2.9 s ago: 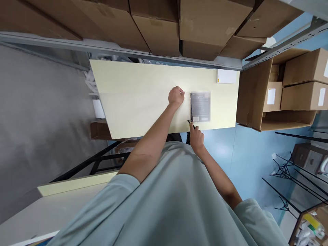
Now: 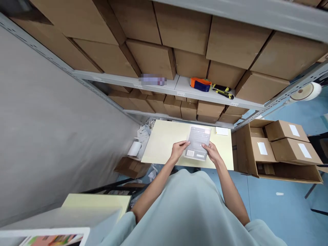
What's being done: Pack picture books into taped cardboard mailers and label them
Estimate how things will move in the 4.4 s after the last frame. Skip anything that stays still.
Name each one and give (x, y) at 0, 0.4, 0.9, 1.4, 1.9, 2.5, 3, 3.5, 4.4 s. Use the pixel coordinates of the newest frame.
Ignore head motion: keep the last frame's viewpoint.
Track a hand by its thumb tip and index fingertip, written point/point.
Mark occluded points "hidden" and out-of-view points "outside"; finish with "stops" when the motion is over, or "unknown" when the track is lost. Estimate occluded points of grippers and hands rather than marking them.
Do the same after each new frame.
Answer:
dark picture book in plastic sleeve: (197, 143) (184, 132) (169, 137) (173, 134) (176, 135) (185, 137) (182, 133) (169, 139) (158, 129)
left hand: (191, 141)/(189, 142) (175, 134)/(179, 132) (163, 138)/(164, 132) (163, 135)/(168, 134) (167, 132)/(170, 133) (172, 135)/(177, 132) (173, 130)/(173, 133) (159, 136)/(164, 136) (153, 135)/(154, 129)
right hand: (202, 144)/(201, 141) (185, 135)/(192, 131) (175, 137)/(177, 137) (180, 135)/(181, 135) (189, 137)/(186, 134) (198, 134)/(196, 134) (189, 135)/(191, 141) (182, 132)/(180, 138) (163, 132)/(164, 131)

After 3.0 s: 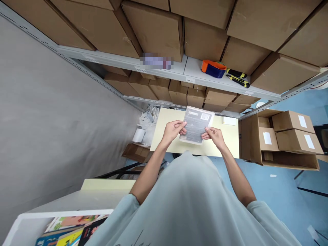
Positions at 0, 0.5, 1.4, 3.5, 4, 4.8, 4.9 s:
dark picture book in plastic sleeve: (197, 126) (182, 131) (165, 118) stops
brown cardboard mailer box: hidden hidden hidden outside outside (185, 162) (198, 144)
left hand: (188, 122)/(186, 125) (171, 127)/(174, 127) (159, 124)/(160, 118) outside outside (130, 202)/(127, 187) (159, 158)/(149, 149)
right hand: (205, 128)/(205, 133) (196, 124)/(192, 129) (170, 120)/(170, 120) outside outside (227, 156)/(227, 144) (234, 148)/(234, 142)

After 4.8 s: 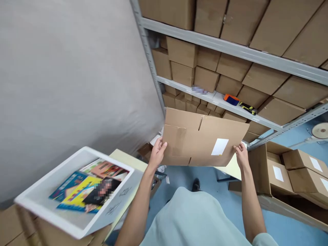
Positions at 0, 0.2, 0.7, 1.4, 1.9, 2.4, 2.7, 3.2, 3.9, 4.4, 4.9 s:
brown cardboard mailer box: (202, 139) (212, 136) (217, 135) (218, 134) (218, 132) (217, 135) (216, 136) (224, 131) (217, 134) stops
left hand: (168, 143)/(167, 138) (186, 133)/(182, 126) (194, 127)/(195, 123) (196, 123)/(198, 123) (205, 121)/(193, 117) (204, 126)/(194, 119) (205, 126)/(198, 119) (205, 124)/(206, 121) (203, 128)/(206, 121) (207, 128)/(207, 123) (208, 123)/(205, 119)
right hand: (233, 146)/(234, 141) (239, 147)/(240, 145) (238, 145)/(239, 145) (236, 144)/(239, 144) (241, 138)/(241, 139) (240, 137)/(239, 142) (236, 142)/(240, 146) (244, 133)/(244, 138) (236, 134)/(236, 136) (235, 126)/(237, 132) (237, 128)/(234, 130)

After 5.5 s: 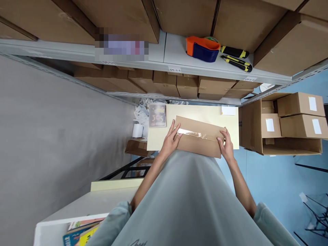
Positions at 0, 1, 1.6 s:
brown cardboard mailer box: (199, 137) (196, 129) (195, 126)
left hand: (182, 134)/(181, 123) (179, 125)/(178, 119) (178, 124)/(177, 118)
right hand: (218, 137)/(220, 131) (214, 125)/(218, 115) (212, 124)/(215, 115)

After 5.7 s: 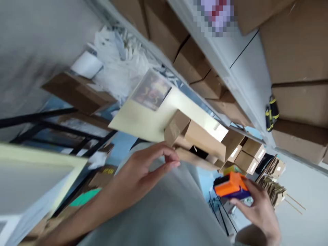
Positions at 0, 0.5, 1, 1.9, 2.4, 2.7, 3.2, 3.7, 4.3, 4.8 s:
brown cardboard mailer box: (195, 142) (195, 142) (195, 142) (195, 142) (195, 142) (195, 142) (195, 142) (193, 149) (195, 154) (189, 151)
orange and blue tape dispenser: (232, 187) (228, 169) (222, 169) (212, 168) (210, 169) (208, 169) (209, 172) (208, 173) (208, 170) (237, 177)
left hand: (178, 159)/(176, 164) (186, 163)/(180, 160) (184, 151)/(177, 148) (183, 149)/(176, 142) (176, 155)/(171, 149) (171, 157)/(166, 151) (170, 161)/(163, 155) (176, 152)/(172, 144) (184, 157)/(181, 153) (177, 151)/(171, 147)
right hand: (230, 199)/(234, 181) (226, 178)/(229, 172) unknown

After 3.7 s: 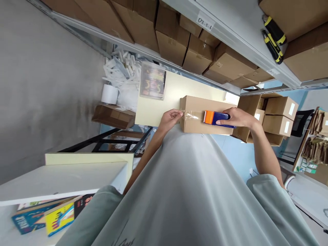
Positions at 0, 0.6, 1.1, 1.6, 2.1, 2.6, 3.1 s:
orange and blue tape dispenser: (218, 119) (219, 120) (258, 126) (243, 119) (254, 75) (239, 7) (240, 11)
left hand: (185, 114)/(180, 112) (192, 115)/(189, 115) (185, 113)/(180, 113) (187, 113)/(181, 113) (242, 91)/(252, 83) (234, 77)/(241, 64) (195, 116)/(180, 105)
right hand: (215, 124)/(226, 123) (214, 126)/(224, 125) (259, 121)/(264, 124) (230, 118)/(234, 120) (253, 87)/(251, 80) (241, 21)/(243, 6) (228, 117)/(239, 110)

